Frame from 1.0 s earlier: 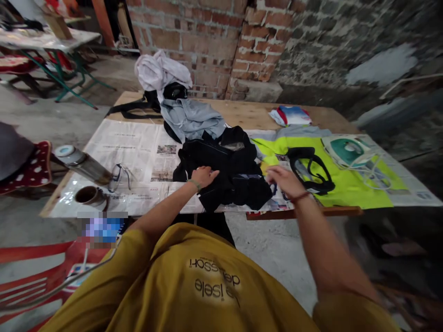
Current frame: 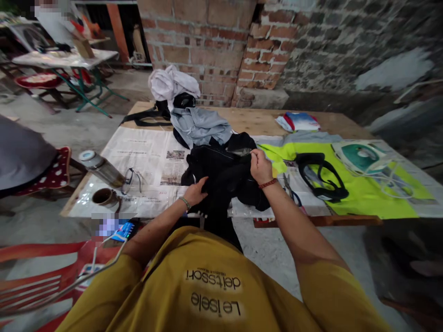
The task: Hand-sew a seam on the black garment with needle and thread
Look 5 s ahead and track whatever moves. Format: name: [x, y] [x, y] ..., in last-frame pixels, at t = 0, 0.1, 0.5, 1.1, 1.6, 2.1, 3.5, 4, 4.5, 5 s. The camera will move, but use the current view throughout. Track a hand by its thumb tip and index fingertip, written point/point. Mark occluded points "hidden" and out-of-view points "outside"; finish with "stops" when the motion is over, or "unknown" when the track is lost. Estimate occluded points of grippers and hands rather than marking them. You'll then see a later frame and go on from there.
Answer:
needle with white thread: hidden hidden hidden hidden hidden hidden hidden hidden [178, 199] [197, 184]
left hand: [204, 192]/[206, 175] [199, 174]/[198, 156] [178, 196]/[183, 184] [174, 202]/[178, 194] [173, 201]/[176, 196] [169, 199]/[173, 194] [185, 205]/[182, 197] [173, 204]/[173, 203] [177, 203]/[173, 192] [171, 200]/[170, 202]
right hand: [253, 153]/[249, 152] [259, 143]/[256, 140] [244, 203]/[241, 201] [233, 194]/[227, 194] [258, 193]/[254, 191] [245, 200]/[241, 201] [191, 195]/[189, 191] [183, 196]/[184, 197] [180, 200]/[177, 202] [200, 183]/[196, 183]

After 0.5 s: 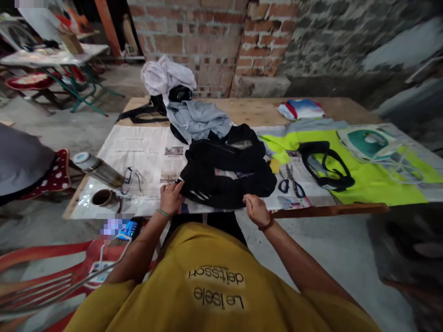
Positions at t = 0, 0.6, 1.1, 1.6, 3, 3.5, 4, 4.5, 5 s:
needle with white thread: hidden hidden hidden hidden hidden hidden [179, 197] [197, 181] [326, 187]
left hand: [179, 193]/[183, 182] [176, 199]/[179, 191] [174, 199]/[178, 193] [170, 197]/[174, 192] [186, 202]/[182, 194] [174, 202]/[174, 201] [178, 201]/[174, 190] [172, 199]/[171, 200] [167, 190]/[166, 190]
right hand: [247, 198]/[243, 196] [235, 189]/[229, 190] [260, 187]/[257, 185] [247, 195]/[243, 195] [191, 192]/[189, 188] [184, 194]/[185, 195] [181, 198]/[178, 200] [200, 180]/[196, 180] [321, 187]/[313, 169]

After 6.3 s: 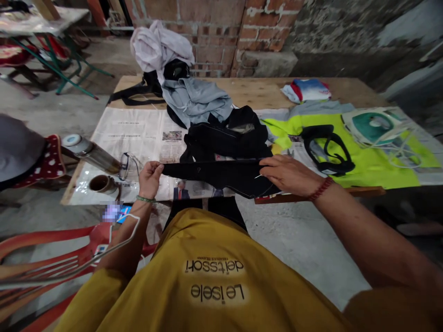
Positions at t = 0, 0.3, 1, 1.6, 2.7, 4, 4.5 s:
needle with white thread: [258, 175] [245, 179] [252, 174] [250, 173] [251, 179] stops
left hand: [162, 164]/[159, 167] [167, 168]/[164, 171] [165, 175]/[164, 177] [163, 176]/[163, 178] [167, 180]/[168, 180] [234, 176]/[233, 177] [233, 177]/[239, 174]
right hand: [267, 173]/[261, 177] [250, 178]/[246, 181] [256, 174]/[251, 179] [254, 172]/[249, 175] [255, 180]/[250, 181] stops

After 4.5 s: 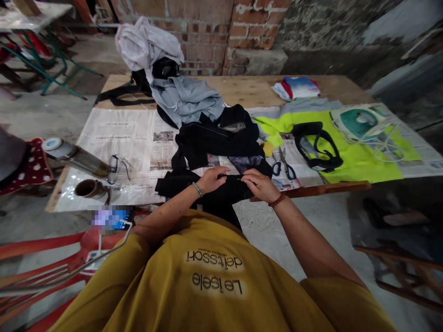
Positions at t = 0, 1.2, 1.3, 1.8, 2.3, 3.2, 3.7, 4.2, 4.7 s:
needle with white thread: [239, 179] [233, 180] [232, 180] [232, 179] [230, 178] [226, 179] [226, 179] [217, 178] [214, 174]
left hand: [224, 177]/[231, 173] [228, 178]/[228, 177] [228, 178]/[229, 177] [228, 178]/[230, 176] [226, 177]/[228, 178] [222, 176]/[225, 175] [223, 177]/[227, 177] [213, 179]/[216, 178] [213, 178]/[215, 176]
right hand: [245, 180]/[240, 181] [235, 185]/[231, 186] [234, 184]/[230, 186] [234, 183]/[230, 184] [232, 181]/[228, 184] [225, 181]/[225, 186] [228, 178]/[227, 184] [238, 165]/[235, 163] [212, 172]/[214, 173]

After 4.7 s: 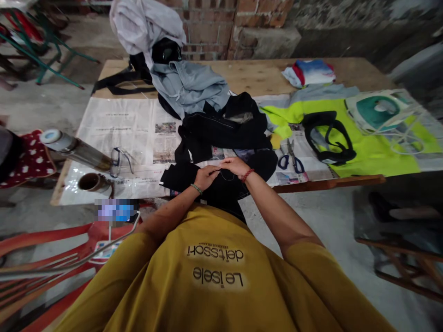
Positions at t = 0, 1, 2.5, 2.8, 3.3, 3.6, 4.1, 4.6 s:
right hand: [218, 165]/[220, 166] [218, 162]/[219, 161] [223, 159]/[224, 158] [222, 159]/[223, 158] [225, 158]/[227, 158] [224, 158]/[227, 158] [225, 158]/[227, 158] [222, 160]/[222, 160]

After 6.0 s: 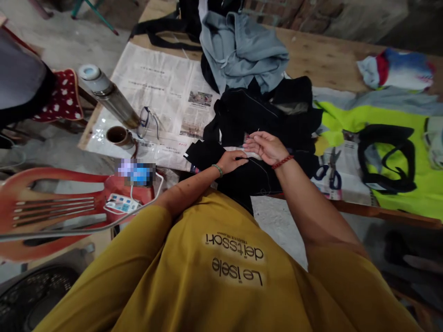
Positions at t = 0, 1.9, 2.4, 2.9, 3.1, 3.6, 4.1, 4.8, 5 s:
needle with white thread: [257, 133] hidden hidden [267, 143] [253, 152] [262, 153] [264, 153] [268, 154] [269, 153]
left hand: [248, 161]/[247, 161] [246, 161]/[245, 161] [246, 160]/[245, 161] [246, 161]/[245, 161] [246, 161]/[246, 161] [239, 163]/[240, 163] [227, 157]/[228, 158] [237, 159]/[236, 162] [232, 169]/[232, 168]

